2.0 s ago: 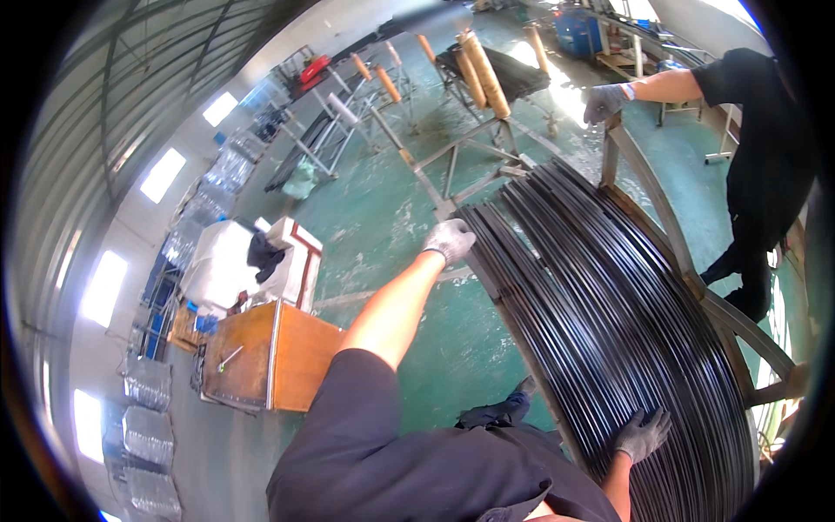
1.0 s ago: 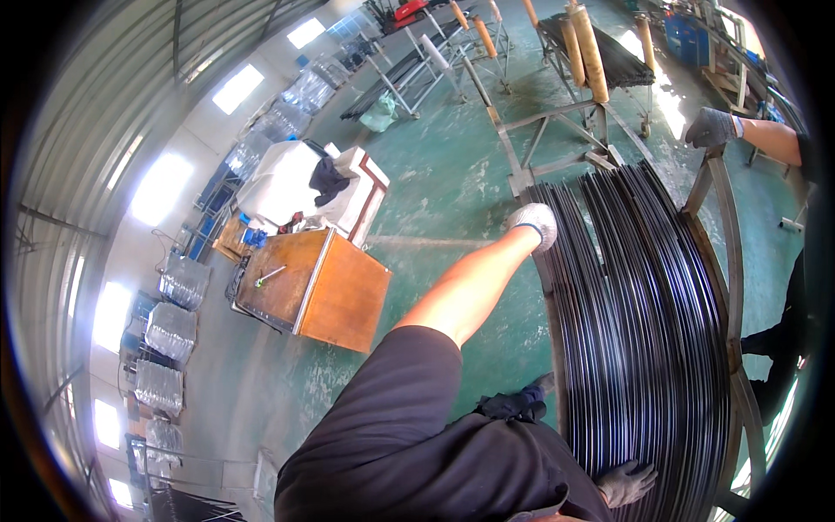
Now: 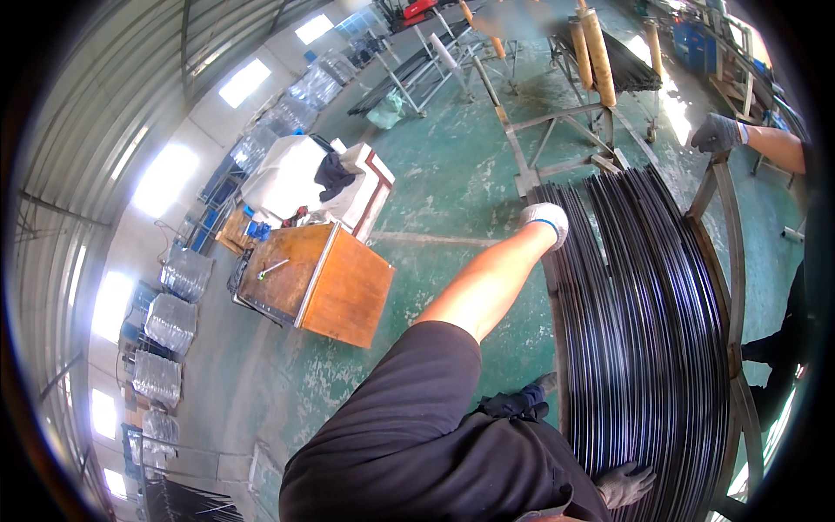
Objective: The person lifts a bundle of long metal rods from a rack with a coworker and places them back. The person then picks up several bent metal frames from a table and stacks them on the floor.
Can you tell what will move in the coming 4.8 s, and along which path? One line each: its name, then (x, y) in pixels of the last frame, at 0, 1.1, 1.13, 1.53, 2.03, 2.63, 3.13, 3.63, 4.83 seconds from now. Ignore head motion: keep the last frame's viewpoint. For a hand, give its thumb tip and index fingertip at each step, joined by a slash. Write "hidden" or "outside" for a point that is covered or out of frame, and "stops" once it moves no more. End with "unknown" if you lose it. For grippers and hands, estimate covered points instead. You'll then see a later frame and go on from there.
left hand: (545, 241)/(548, 236) (528, 224)/(528, 221) (527, 224)/(528, 220) (527, 221)/(526, 218) (526, 222)/(525, 220) (523, 221)/(523, 220) (526, 222)/(525, 219) stops

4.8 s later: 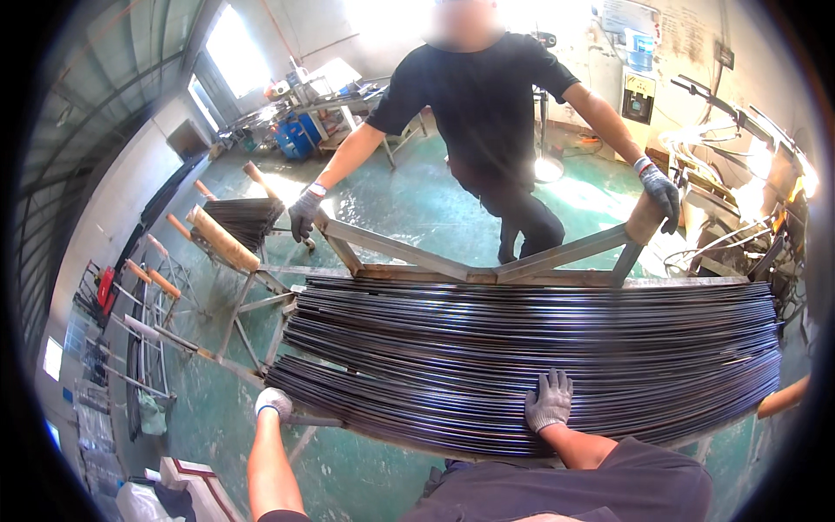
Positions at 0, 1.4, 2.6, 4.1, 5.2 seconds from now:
left hand: (280, 411)/(281, 408) (280, 396)/(280, 394) (280, 397)/(280, 394) (280, 400)/(281, 400) (283, 392)/(285, 392)

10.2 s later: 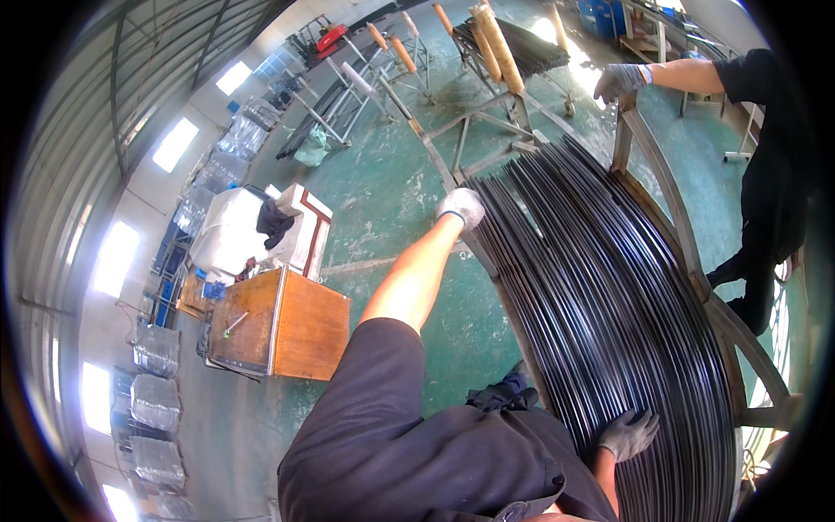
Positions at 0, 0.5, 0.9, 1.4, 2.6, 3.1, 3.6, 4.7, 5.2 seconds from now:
left hand: (475, 209)/(475, 210) (470, 209)/(469, 206) (473, 215)/(475, 212) (487, 207)/(488, 205) (485, 208)/(488, 207) (486, 215)/(488, 210) (502, 208)/(503, 208) (465, 203)/(468, 203) (635, 244)/(642, 234)
right hand: (636, 413)/(653, 412) (637, 413)/(651, 413) (639, 412)/(652, 414) (644, 412)/(656, 414) (645, 410)/(657, 414) (648, 409)/(657, 411) (648, 415)/(659, 419) (450, 441)/(443, 363) (682, 337)/(735, 297)

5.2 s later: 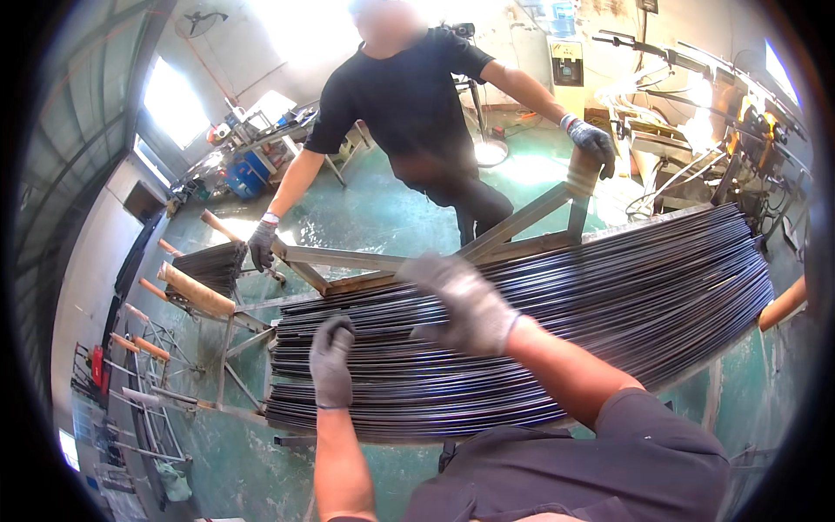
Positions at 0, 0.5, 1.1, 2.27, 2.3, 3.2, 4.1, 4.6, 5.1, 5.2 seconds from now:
left hand: (347, 333)/(347, 322) (189, 354)/(194, 320) (307, 325)/(311, 309) (418, 414)/(416, 410) (414, 417)/(412, 413) (420, 413)/(417, 410) stops
right hand: (422, 329)/(407, 271) (715, 199)/(710, 180) (596, 233)/(594, 208) (540, 348)/(563, 327) (536, 329)/(564, 309) (587, 266)/(606, 251) (536, 377)/(546, 357) stops

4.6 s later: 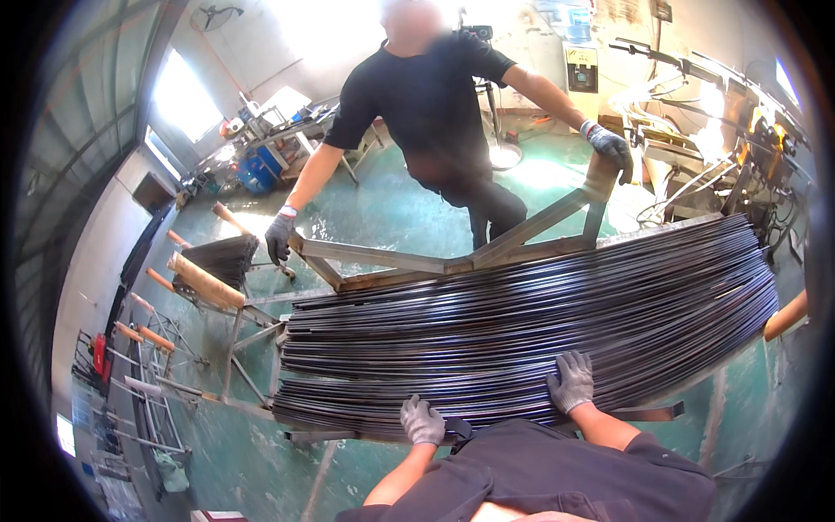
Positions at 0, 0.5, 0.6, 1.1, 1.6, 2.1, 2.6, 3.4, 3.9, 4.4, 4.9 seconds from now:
left hand: (433, 410)/(429, 406) (435, 410)/(429, 406) (435, 410)/(429, 405) (440, 417)/(435, 408) (442, 420)/(437, 409) (445, 419)/(438, 411) stops

